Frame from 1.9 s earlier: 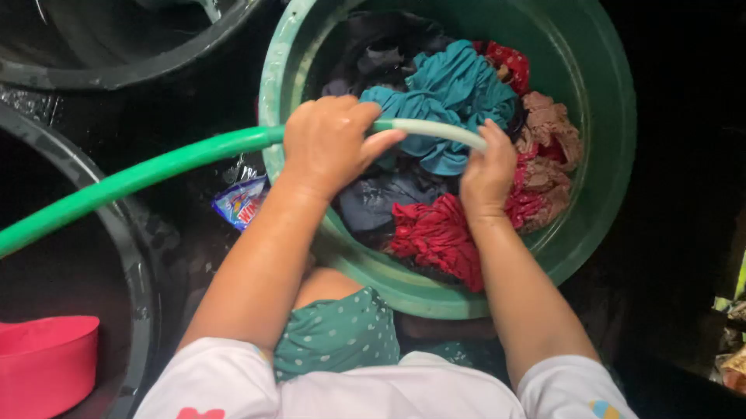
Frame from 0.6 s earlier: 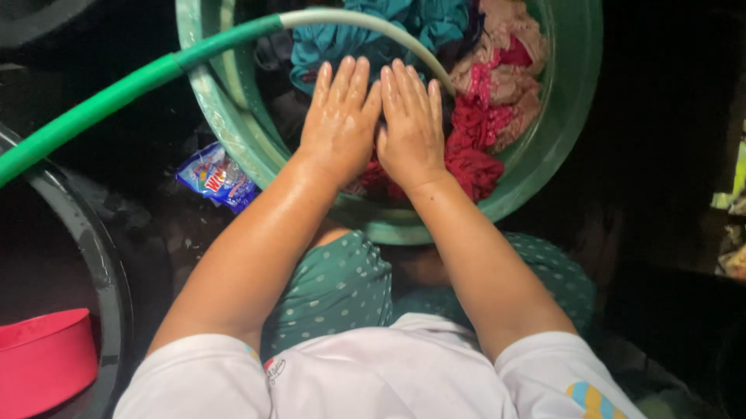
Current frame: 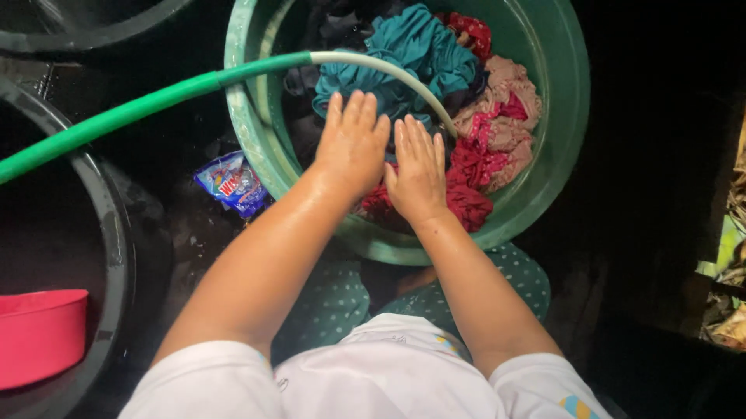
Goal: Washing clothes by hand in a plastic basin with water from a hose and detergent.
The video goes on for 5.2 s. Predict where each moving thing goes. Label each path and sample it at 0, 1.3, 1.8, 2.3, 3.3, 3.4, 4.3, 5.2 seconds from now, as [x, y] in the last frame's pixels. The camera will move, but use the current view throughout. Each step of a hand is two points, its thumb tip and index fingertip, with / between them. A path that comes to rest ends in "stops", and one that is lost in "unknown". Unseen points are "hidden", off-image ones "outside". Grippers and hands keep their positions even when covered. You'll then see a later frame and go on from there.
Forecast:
left hand: [382, 150]/[384, 114] [373, 163]/[382, 106] [336, 113]/[323, 51] [338, 108]/[334, 27] [323, 72]/[313, 11] [325, 79]/[316, 17] [360, 163]/[372, 131] [287, 118]/[262, 68]
right hand: [387, 166]/[400, 121] [376, 179]/[389, 151] [356, 158]/[364, 122] [347, 93]/[354, 31] [336, 66]/[348, 20] [346, 88]/[359, 41] [374, 203]/[387, 162] [372, 201]/[386, 162]

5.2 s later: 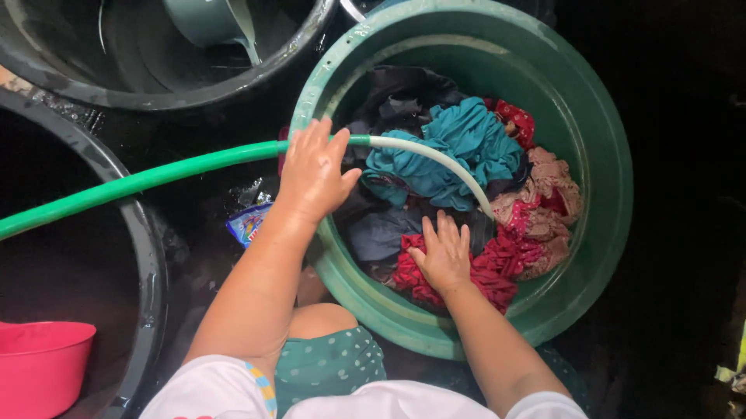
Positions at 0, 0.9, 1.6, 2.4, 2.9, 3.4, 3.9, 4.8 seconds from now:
green and white hose: [268, 149] [288, 148] [285, 156] [290, 165] stops
left hand: [358, 172]/[346, 129] [365, 176]/[361, 121] [308, 149]/[311, 106] [362, 203]/[369, 166] [349, 202]/[348, 165] [387, 232]/[396, 195] [413, 264]/[427, 233] [460, 193]/[466, 177]
right hand: [410, 252]/[427, 217] [409, 253]/[425, 218] [410, 253]/[426, 217] [369, 215]/[366, 178] [357, 203]/[354, 167] [396, 243]/[405, 198] [417, 274]/[436, 234] [402, 268]/[420, 230]

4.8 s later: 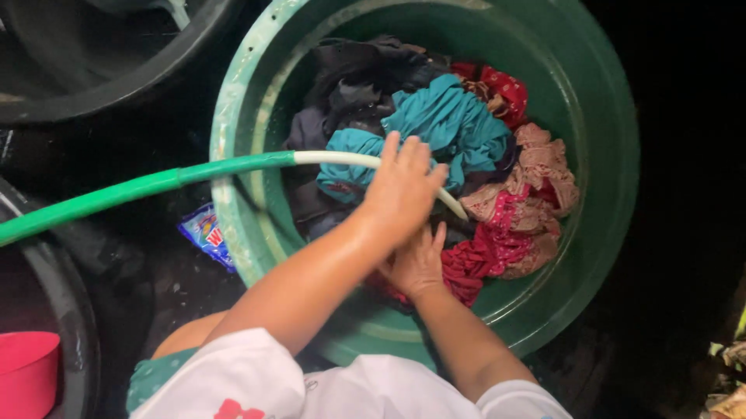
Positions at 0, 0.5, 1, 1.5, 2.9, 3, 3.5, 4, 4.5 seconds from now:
green and white hose: [227, 166] [172, 88] [144, 32] [136, 21] stops
teal garment: [437, 128] [402, 149] [404, 133] [425, 126] [401, 113] [398, 104] [410, 129] [403, 186] [401, 176]
left hand: [432, 185]/[441, 163] [353, 101]/[367, 90] [321, 36]/[339, 15] [401, 197]/[430, 138] [376, 207]/[410, 146] [390, 197]/[413, 135] [387, 198]/[405, 131] [409, 248]/[392, 196] [398, 207]/[390, 151]
right hand: [376, 259]/[395, 216] [369, 254]/[392, 216] [370, 252]/[394, 214] [374, 249]/[395, 209] [435, 111]/[452, 86] [436, 110]/[450, 87] [430, 158]/[445, 147] [423, 232]/[440, 225] [396, 198]/[417, 164]

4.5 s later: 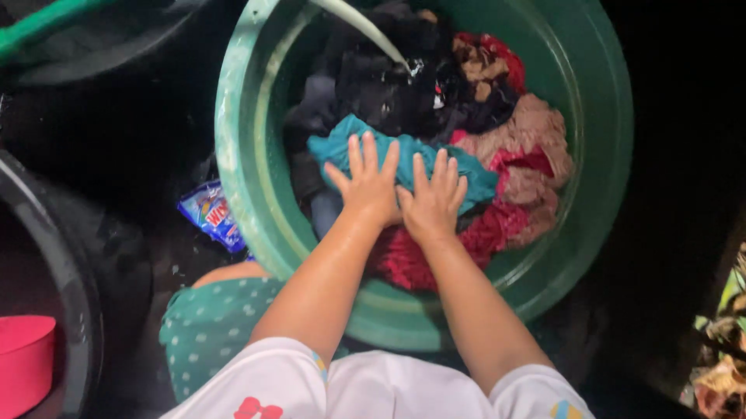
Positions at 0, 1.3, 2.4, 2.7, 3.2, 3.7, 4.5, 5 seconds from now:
green and white hose: [52, 14] [52, 14] [52, 14] [52, 14] [89, 45] [30, 19] [34, 54] [34, 54]
teal garment: [406, 165] [401, 157] [382, 168] [312, 143] stops
dark grey garment: [390, 17] [390, 17] [390, 17] [390, 17] [390, 17] [440, 51] [413, 231] [390, 216]
black garment with white and red print: [402, 87] [402, 87] [428, 106] [404, 161] [389, 218] [322, 62] stops
left hand: [402, 199]/[393, 142] [387, 256]/[383, 171] [407, 231]/[388, 163] [372, 143]/[355, 147] [408, 175]/[394, 160] [402, 150]/[390, 194] [427, 179]/[424, 163] [377, 127]/[397, 139]
right hand: [399, 191]/[419, 156] [416, 193]/[435, 165] [454, 137]/[483, 142] [411, 189]/[435, 188] [402, 133]/[434, 110] [476, 88]/[486, 62] [418, 128]/[420, 111] [389, 135]/[415, 142]

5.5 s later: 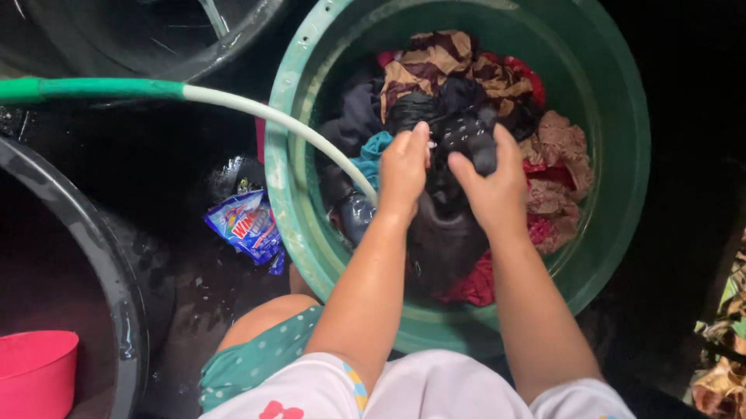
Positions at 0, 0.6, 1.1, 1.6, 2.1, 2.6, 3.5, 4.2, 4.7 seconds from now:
green and white hose: [186, 92] [185, 89] [186, 86] [176, 48] [170, 31] [313, 68] [313, 68] [212, 103] [188, 114]
dark grey garment: [449, 221] [462, 185] [455, 167] [465, 192] [465, 192] [465, 192] [479, 195] [471, 196] [471, 196]
left hand: [421, 125]/[429, 154] [368, 129]/[362, 137] [381, 164]/[362, 151] [367, 114]/[369, 120] [361, 97]/[351, 102] [388, 156]/[380, 131] [467, 249]/[439, 178] [360, 192]/[351, 187] [378, 222]/[374, 220]
right hand: [454, 158]/[487, 130] [411, 193]/[415, 164] [416, 176]/[421, 150] [374, 250]/[375, 221] [375, 253]/[375, 223] [408, 225]/[409, 204] [446, 190]/[463, 161] [393, 280]/[389, 262] [388, 254]/[388, 216]

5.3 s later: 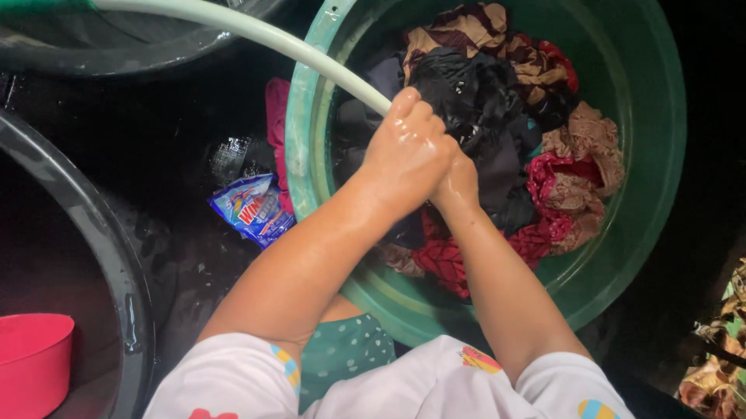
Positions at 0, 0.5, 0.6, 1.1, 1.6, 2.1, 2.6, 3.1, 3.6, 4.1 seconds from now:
green and white hose: [210, 15] outside [222, 2] [233, 13] [230, 23] [288, 84] stops
dark grey garment: [495, 169] [454, 162] [439, 176] [416, 209] [389, 188] stops
black garment with white and red print: [460, 87] [460, 87] [460, 87] [460, 87] [458, 134] [472, 202] [462, 195] [470, 176] [482, 141] [482, 141]
left hand: [440, 149]/[435, 153] [418, 129]/[412, 135] [418, 124]/[414, 130] [410, 127]/[406, 134] [428, 141]/[424, 145] [439, 213]/[448, 202] [427, 250]/[456, 168] [421, 278]/[445, 205] [427, 273]/[449, 216] [429, 278]/[447, 225]
right hand: [427, 157]/[430, 155] [450, 182]/[464, 153] [433, 205]/[445, 196] [364, 245]/[359, 235] [454, 173]/[471, 149] [488, 246]/[500, 218] [450, 201]/[466, 168] [458, 189]/[466, 164] [429, 116]/[445, 79] [379, 138]/[387, 99]

